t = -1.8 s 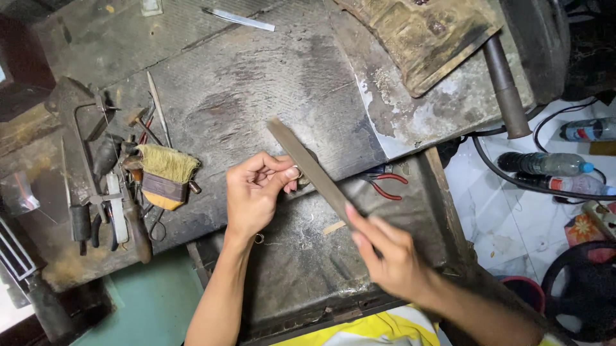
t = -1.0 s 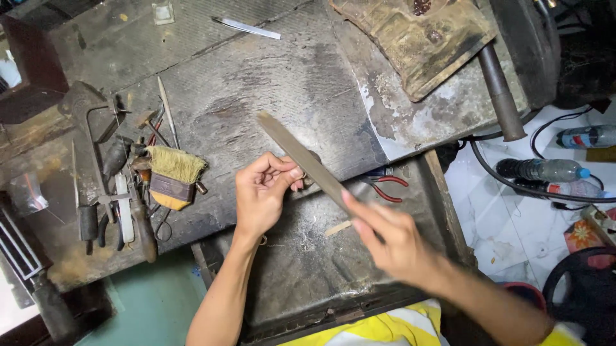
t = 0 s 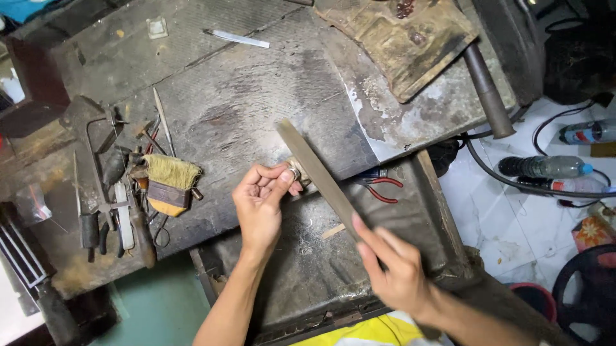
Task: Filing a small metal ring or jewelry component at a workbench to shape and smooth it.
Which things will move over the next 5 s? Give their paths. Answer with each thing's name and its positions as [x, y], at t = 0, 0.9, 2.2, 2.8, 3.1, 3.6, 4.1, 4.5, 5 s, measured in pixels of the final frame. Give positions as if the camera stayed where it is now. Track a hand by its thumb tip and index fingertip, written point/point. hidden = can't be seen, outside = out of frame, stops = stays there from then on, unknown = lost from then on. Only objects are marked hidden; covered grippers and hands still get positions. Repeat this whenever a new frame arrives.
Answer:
large flat metal file: [345, 210] [347, 244] [351, 244] [341, 201] [341, 232] [354, 238] [327, 186] [343, 231] [353, 253]
right hand: [360, 247]/[359, 219] [358, 272]/[356, 248] [363, 275]/[362, 248] [355, 241]/[353, 212] [352, 262]/[348, 234] [369, 271]/[362, 244] [347, 220]/[334, 193] [357, 262]/[353, 234] [368, 281]/[363, 253]

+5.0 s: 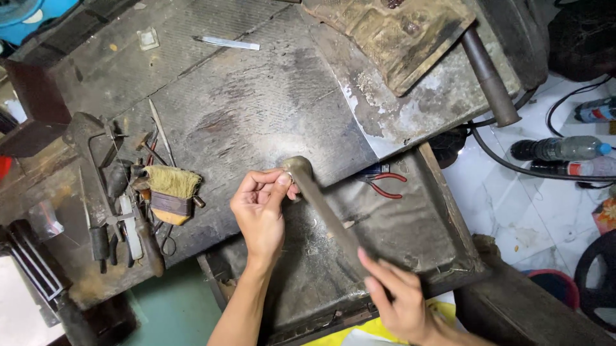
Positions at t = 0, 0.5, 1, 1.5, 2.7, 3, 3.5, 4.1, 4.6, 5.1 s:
large flat metal file: [353, 253] [327, 196] [320, 195] [362, 222] [361, 233] stops
small silver ring: [290, 177] [292, 176] [290, 179] [283, 198] [299, 207] [297, 208] [299, 209] [301, 204] stops
left hand: [285, 177]/[280, 181] [287, 178]/[282, 181] [287, 177]/[280, 179] [280, 201]/[276, 194] [304, 214]/[301, 188] [301, 215]/[288, 197] [303, 215]/[297, 201] [300, 213]/[297, 197] [302, 209]/[304, 196] [292, 210]/[294, 211]
right hand: [369, 280]/[364, 252] [349, 231]/[339, 199] [341, 226]/[330, 193] [364, 242]/[366, 216] [303, 206]/[305, 205] [304, 206]/[303, 204] [305, 206]/[303, 198] [305, 206]/[304, 199] [305, 212]/[304, 209] [311, 207]/[311, 208]

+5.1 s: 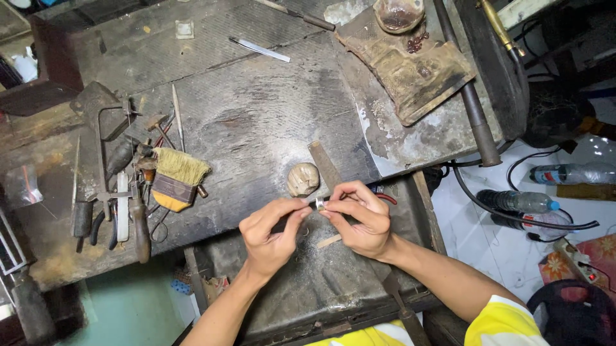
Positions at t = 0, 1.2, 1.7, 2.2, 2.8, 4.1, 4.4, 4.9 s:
large flat metal file: [366, 237] [366, 237] [367, 235] [366, 244] [332, 215] [354, 252] [329, 203] [352, 261]
small silver ring: [320, 203] [309, 198] [308, 176] stops
left hand: [307, 206]/[309, 207] [313, 202]/[310, 202] [310, 186]/[308, 182] [307, 189]/[306, 182] [303, 186]/[306, 183] stops
right hand: [325, 206]/[325, 206] [336, 202]/[333, 201] [364, 262]/[379, 230] [380, 275]/[372, 246] [341, 244]/[335, 215] [364, 282]/[361, 253] [335, 231]/[331, 204] [362, 288]/[356, 265]

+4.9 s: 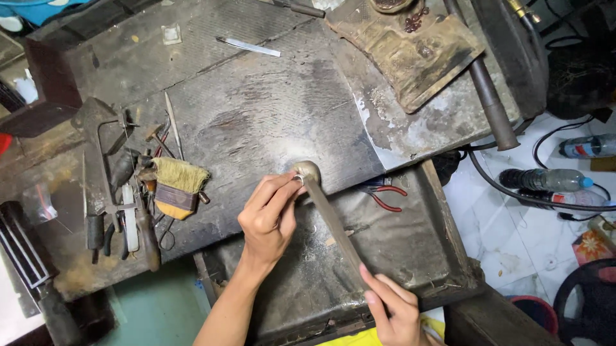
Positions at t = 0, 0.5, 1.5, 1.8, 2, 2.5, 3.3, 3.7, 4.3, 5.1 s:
large flat metal file: [357, 263] [341, 205] [356, 257] [327, 197] [349, 221] [324, 191] [332, 197] [358, 249] [357, 250] [354, 254]
right hand: [369, 291]/[362, 267] [353, 239]/[348, 210] [368, 285]/[363, 262] [341, 223]/[329, 194] [359, 257]/[357, 227] [343, 218]/[326, 197] [347, 223]/[335, 195] [370, 278]/[365, 256] [369, 282]/[366, 260] [369, 284]/[362, 259]

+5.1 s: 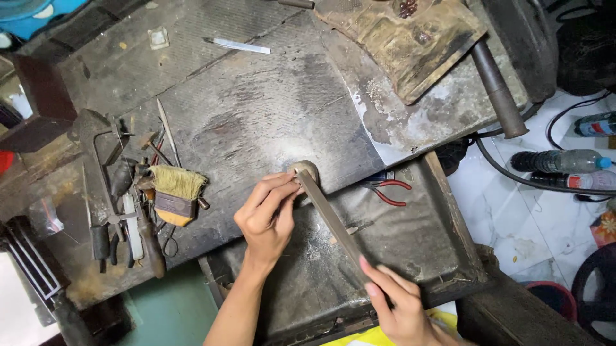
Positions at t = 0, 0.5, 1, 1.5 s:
large flat metal file: [355, 255] [356, 240] [320, 199] [330, 216]
right hand: [371, 284]/[363, 260] [372, 271]/[364, 242] [342, 229]/[331, 200] [343, 247]/[338, 216]

